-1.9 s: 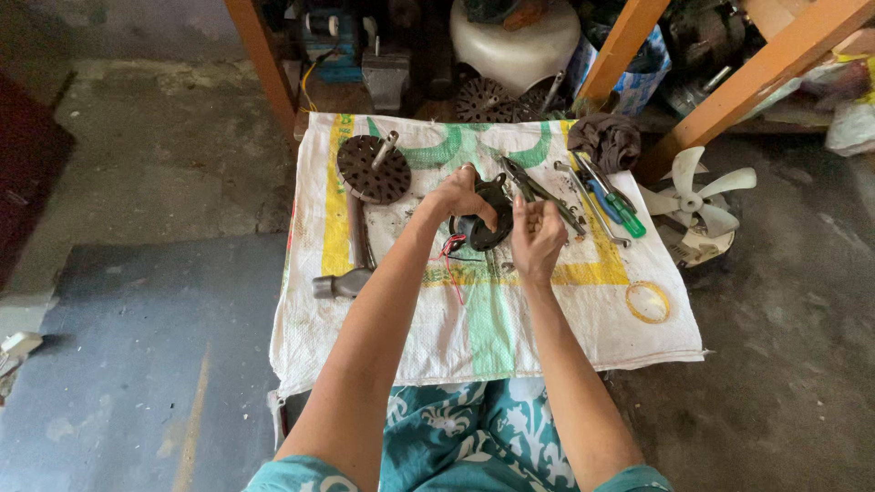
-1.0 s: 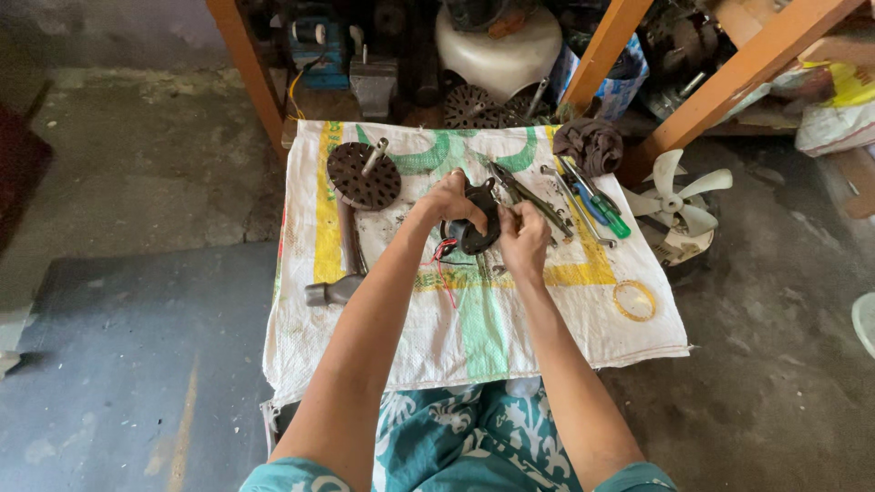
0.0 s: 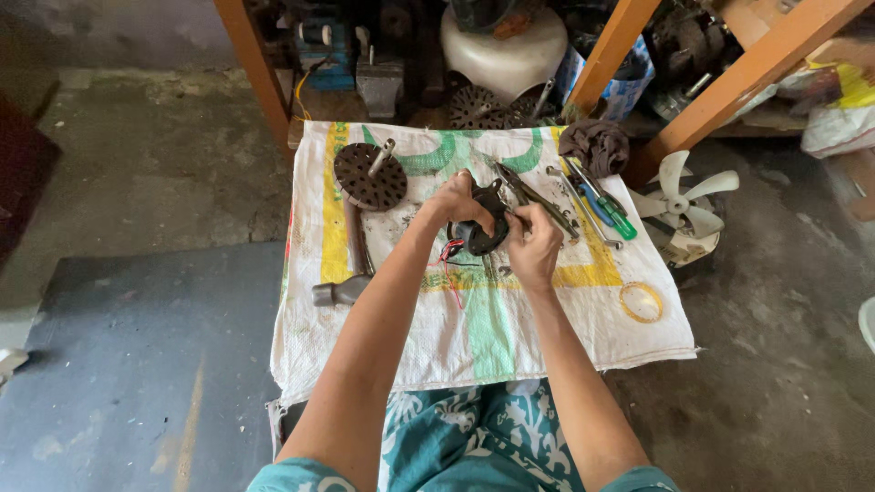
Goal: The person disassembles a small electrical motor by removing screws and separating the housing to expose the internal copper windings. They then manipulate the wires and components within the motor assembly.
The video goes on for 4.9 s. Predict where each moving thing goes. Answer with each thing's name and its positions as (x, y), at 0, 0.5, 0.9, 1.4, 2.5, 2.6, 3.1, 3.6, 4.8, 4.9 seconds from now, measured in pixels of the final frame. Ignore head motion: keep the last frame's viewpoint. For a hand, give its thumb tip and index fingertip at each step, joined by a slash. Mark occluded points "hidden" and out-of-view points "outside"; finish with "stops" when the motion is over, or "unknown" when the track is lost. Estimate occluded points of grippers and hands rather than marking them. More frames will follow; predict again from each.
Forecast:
long steel bolt: hidden hidden hidden hidden hidden (508, 207) (515, 217) (520, 224) hidden hidden
left hand: (491, 232)/(468, 190) (489, 231)/(467, 187) (489, 231)/(466, 188) (499, 219)/(473, 200) (465, 173)/(455, 168) (465, 175)/(456, 172) (497, 175)/(471, 177) (491, 236)/(466, 184) stops
right hand: (513, 218)/(518, 213) (518, 200)/(508, 223) (520, 219)/(525, 220) (506, 238)/(515, 234) (502, 238)/(506, 237) (503, 240)/(505, 239) (536, 233)/(537, 232) (512, 249)/(517, 245) (536, 239)/(541, 206) (531, 242)/(544, 206)

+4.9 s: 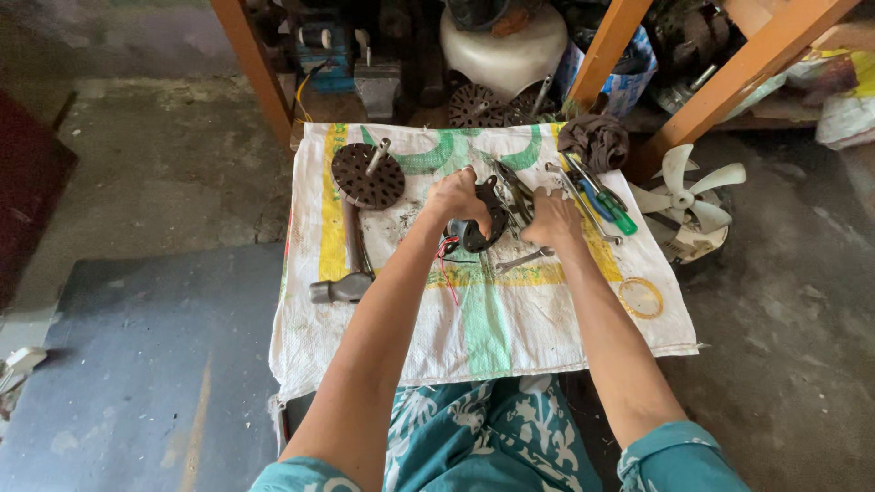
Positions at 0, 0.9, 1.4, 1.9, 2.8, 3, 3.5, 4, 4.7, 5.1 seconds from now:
dark-handled pliers: (520, 189) (509, 232) (515, 233) (536, 198) (531, 207) stops
long steel bolt: hidden hidden hidden hidden hidden hidden hidden hidden (450, 173) (509, 178)
left hand: (488, 233)/(467, 185) (485, 233)/(468, 186) (487, 232)/(465, 184) (487, 236)/(469, 187) (508, 192)/(465, 187) (481, 164)/(463, 179) (464, 171)/(450, 160) (449, 170)/(439, 166) (427, 153)/(416, 156) (508, 176)/(499, 177)
right hand: (531, 238)/(543, 201) (472, 265)/(496, 260) (475, 263)/(501, 259) (520, 242)/(551, 225) (509, 254)/(512, 249) (510, 256)/(508, 251) (514, 254)/(508, 244) (512, 250)/(510, 243) (515, 246)/(512, 239) (528, 245)/(522, 229)

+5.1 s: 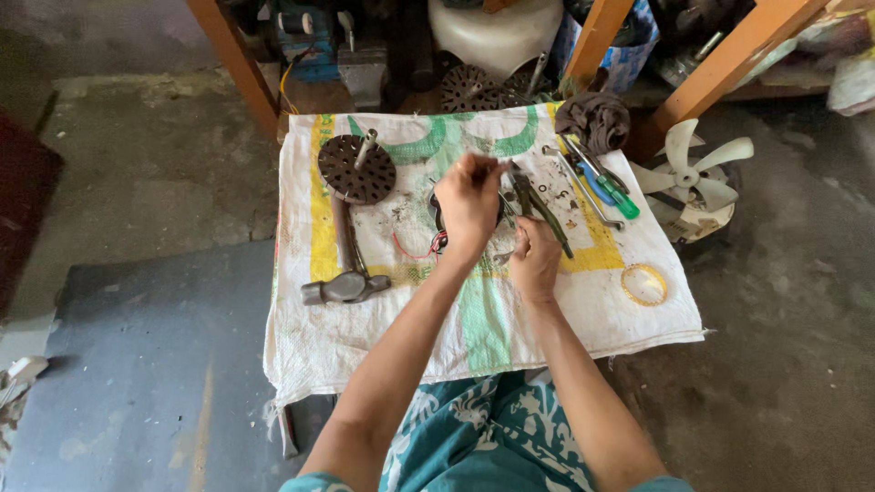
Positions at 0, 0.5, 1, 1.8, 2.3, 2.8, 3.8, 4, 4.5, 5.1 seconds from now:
long steel bolt: (503, 168) (516, 233) stops
left hand: (502, 166)/(492, 167) (499, 248)/(506, 233) (491, 256)/(505, 234) stops
right hand: (526, 236)/(519, 220) (533, 230)/(533, 212) (541, 212)/(544, 204) (532, 211)/(534, 202) (531, 214)/(533, 206) (536, 217)/(536, 204) (533, 218)/(533, 214) (534, 217)/(535, 215) (537, 213)/(533, 204) (534, 217)/(532, 212)

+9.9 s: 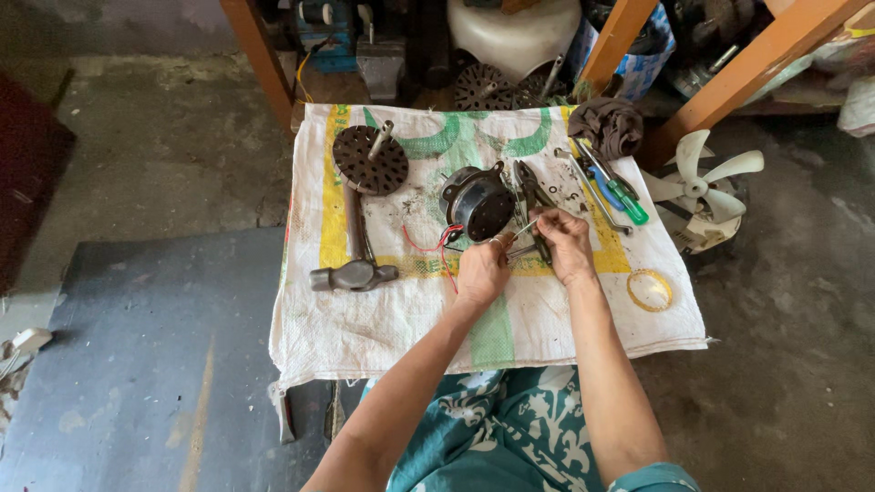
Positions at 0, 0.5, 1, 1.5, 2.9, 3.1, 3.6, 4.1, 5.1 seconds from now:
right hand: (538, 218)/(538, 214) (538, 214)/(543, 219) (539, 215)/(543, 224) (537, 217)/(541, 219) (518, 219)/(528, 212) (518, 221)/(528, 214) (524, 210)/(527, 213) (517, 220)/(528, 220) (525, 211)/(527, 204)

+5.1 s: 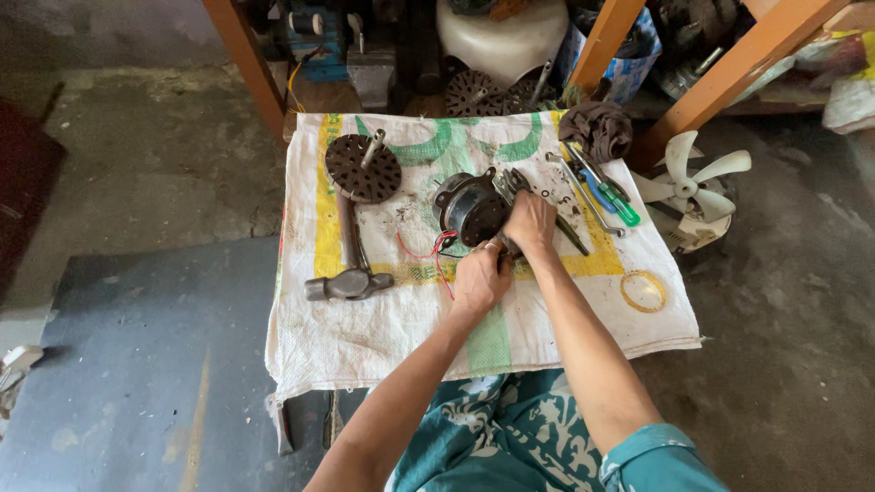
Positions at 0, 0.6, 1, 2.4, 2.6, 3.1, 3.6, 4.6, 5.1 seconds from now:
bunch of long steel bolts: (509, 195) (536, 199) (517, 231) (525, 223) (526, 228) (524, 219) (548, 184) (552, 201) (552, 201)
left hand: (506, 258)/(501, 247) (505, 253)/(500, 246) (516, 245)/(491, 206) (506, 267)/(499, 214) (507, 267)/(498, 215) (505, 265)/(502, 243) (507, 267)/(503, 251) (483, 255)/(467, 227) (451, 253)/(442, 236)
right hand: (519, 215)/(521, 209) (529, 206)/(530, 210) (515, 249)/(511, 251) (515, 232)/(519, 219) (515, 232)/(518, 225) (515, 226)/(513, 228) (547, 193)/(554, 184) (504, 218)/(523, 197) (501, 220)/(517, 206)

